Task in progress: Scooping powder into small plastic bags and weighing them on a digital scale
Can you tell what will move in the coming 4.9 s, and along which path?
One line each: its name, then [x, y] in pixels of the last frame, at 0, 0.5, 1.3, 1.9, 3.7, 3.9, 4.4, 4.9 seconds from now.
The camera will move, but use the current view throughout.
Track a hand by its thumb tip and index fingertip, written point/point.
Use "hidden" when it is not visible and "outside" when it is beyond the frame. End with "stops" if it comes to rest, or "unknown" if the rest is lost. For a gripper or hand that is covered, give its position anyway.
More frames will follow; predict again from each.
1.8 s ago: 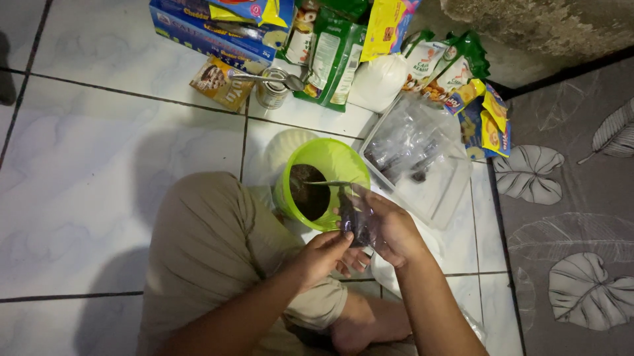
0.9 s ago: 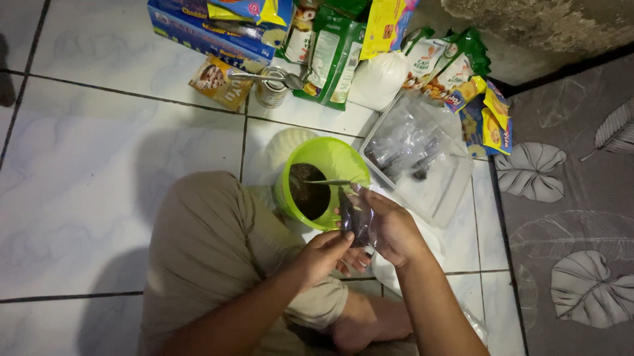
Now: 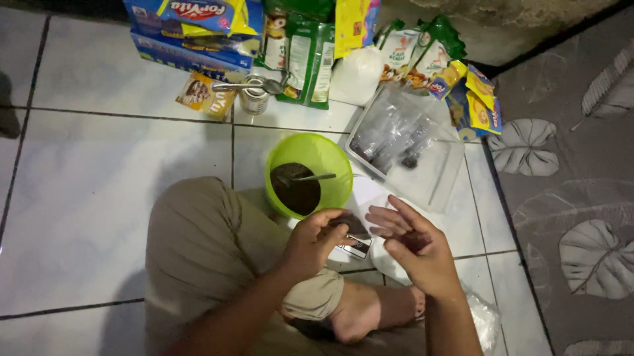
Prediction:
small clear plastic bag of dark powder: [355, 224] [385, 231] [366, 203] [366, 204] [410, 171] [407, 162] stops
left hand: [346, 228]/[349, 214] [343, 238]/[353, 236] [368, 307]/[367, 290] [371, 309]/[373, 286] unknown
right hand: [386, 243]/[389, 200] [418, 233]/[406, 225] [395, 199]/[395, 197] [401, 199]/[401, 199] [423, 164]/[420, 162] [416, 156]/[414, 156] [430, 165]/[428, 160] [414, 232]/[419, 231]

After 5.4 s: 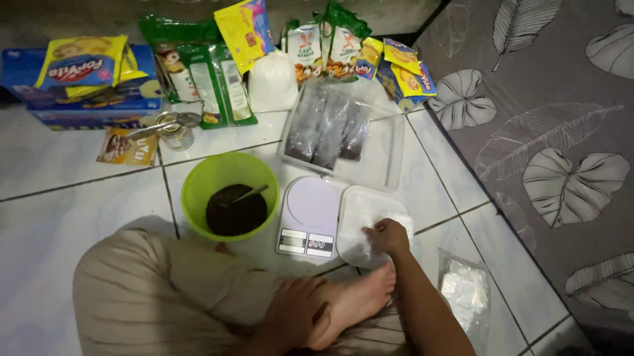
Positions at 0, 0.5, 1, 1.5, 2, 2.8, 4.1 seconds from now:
small clear plastic bag: hidden [380, 232] [321, 262] [309, 268] [310, 273] [304, 276] [181, 211]
left hand: [328, 313]/[329, 289] [328, 319]/[329, 296] [310, 268]/[310, 252] [303, 260]/[296, 254] [313, 281]/[307, 261] [301, 283]/[300, 273] [170, 189]/[169, 186]
right hand: [365, 227]/[377, 231] [391, 227]/[388, 227] [338, 266]/[335, 251] [312, 284]/[320, 258] [314, 283]/[316, 278] [312, 278]/[301, 279] [256, 207]/[264, 208]

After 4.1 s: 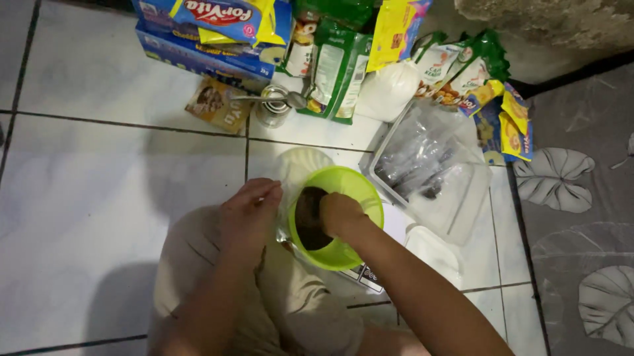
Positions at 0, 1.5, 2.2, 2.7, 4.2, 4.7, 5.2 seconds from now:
small clear plastic bag: [282, 216] [330, 225] [322, 220] [307, 212] [318, 223] stops
metal scooping spoon: hidden [380, 220] [357, 210] hidden [370, 209] [351, 217] [352, 207]
left hand: [279, 188]/[278, 183] [324, 226]/[324, 220] [307, 213]/[300, 202] [291, 213]/[290, 205] [306, 222]/[306, 213] [317, 223]/[316, 215] [304, 217]/[303, 204]
right hand: [327, 215]/[333, 218] [402, 224]/[389, 221] [391, 226]/[380, 227] [335, 208]/[333, 206] [396, 217]/[384, 210] [375, 221]/[370, 217] [383, 225]/[374, 229]

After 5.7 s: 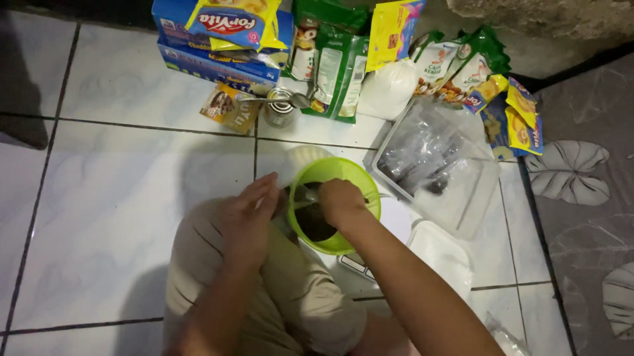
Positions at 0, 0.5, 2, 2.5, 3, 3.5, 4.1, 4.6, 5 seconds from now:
small clear plastic bag: [289, 206] [288, 198] [392, 292] [424, 274] [389, 226] [390, 226] [391, 226] [396, 227] [409, 275]
left hand: [273, 191]/[274, 183] [270, 186]/[271, 178] [382, 286]/[378, 283] [378, 306]/[381, 304] [388, 327]/[385, 324] [387, 330]/[384, 323] [392, 328]/[389, 321] [391, 327]/[387, 322] [385, 298]/[382, 260]
right hand: [331, 198]/[331, 201] [326, 211]/[333, 205] [419, 303]/[417, 285] [448, 279]/[436, 275] [412, 229]/[406, 227] [423, 231]/[422, 231] [421, 232]/[422, 232] [423, 233]/[423, 223] [448, 266]/[439, 253]

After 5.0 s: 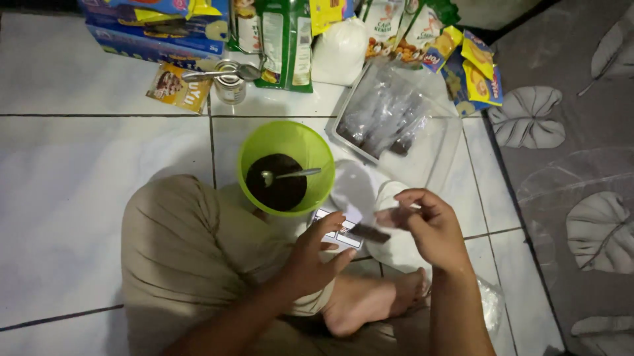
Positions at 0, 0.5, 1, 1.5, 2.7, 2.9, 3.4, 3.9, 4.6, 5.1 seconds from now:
small clear plastic bag: [371, 227] [328, 204] [323, 200] [323, 202] [322, 208] [327, 219] [379, 207] [358, 190] stops
left hand: [350, 254]/[345, 218] [326, 222]/[334, 215] [327, 219]/[337, 221] [328, 220]/[339, 223] [316, 220]/[323, 203] [324, 227]/[328, 209] [347, 278]/[350, 267] [356, 284]/[346, 280] stops
right hand: [406, 214]/[396, 202] [328, 180]/[317, 183] [320, 171]/[304, 177] [325, 171]/[311, 168] [343, 216]/[342, 175] [349, 218]/[345, 213] [399, 197]/[390, 195] [384, 185]/[379, 189] [398, 190]/[392, 191] [396, 190]/[391, 192]

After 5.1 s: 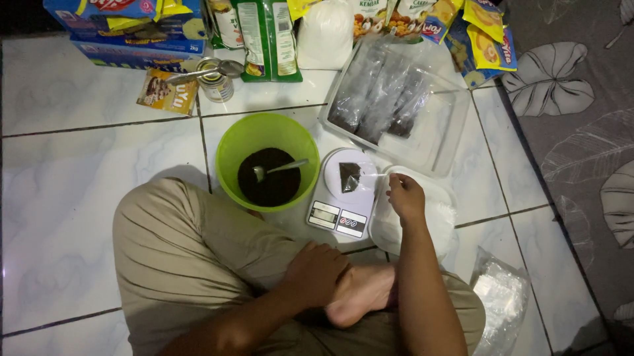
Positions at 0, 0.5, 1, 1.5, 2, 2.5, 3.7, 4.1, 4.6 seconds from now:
small clear plastic bag: [355, 177] [355, 176] [354, 219] [313, 200] [309, 193] [309, 192] [306, 195] stops
left hand: [350, 274]/[341, 272] [350, 273]/[339, 271] [332, 244]/[332, 215] [315, 221]/[321, 217] [318, 218]/[326, 218] [317, 217]/[326, 217] [315, 219]/[324, 219] [315, 220]/[324, 218] [311, 220]/[317, 215]
right hand: [394, 175]/[391, 177] [377, 179]/[383, 174] [388, 195]/[383, 198] [305, 169]/[293, 167] [302, 161]/[283, 171] [303, 161]/[291, 162] [298, 162]/[288, 161] [300, 164]/[288, 161] [310, 171]/[297, 161]

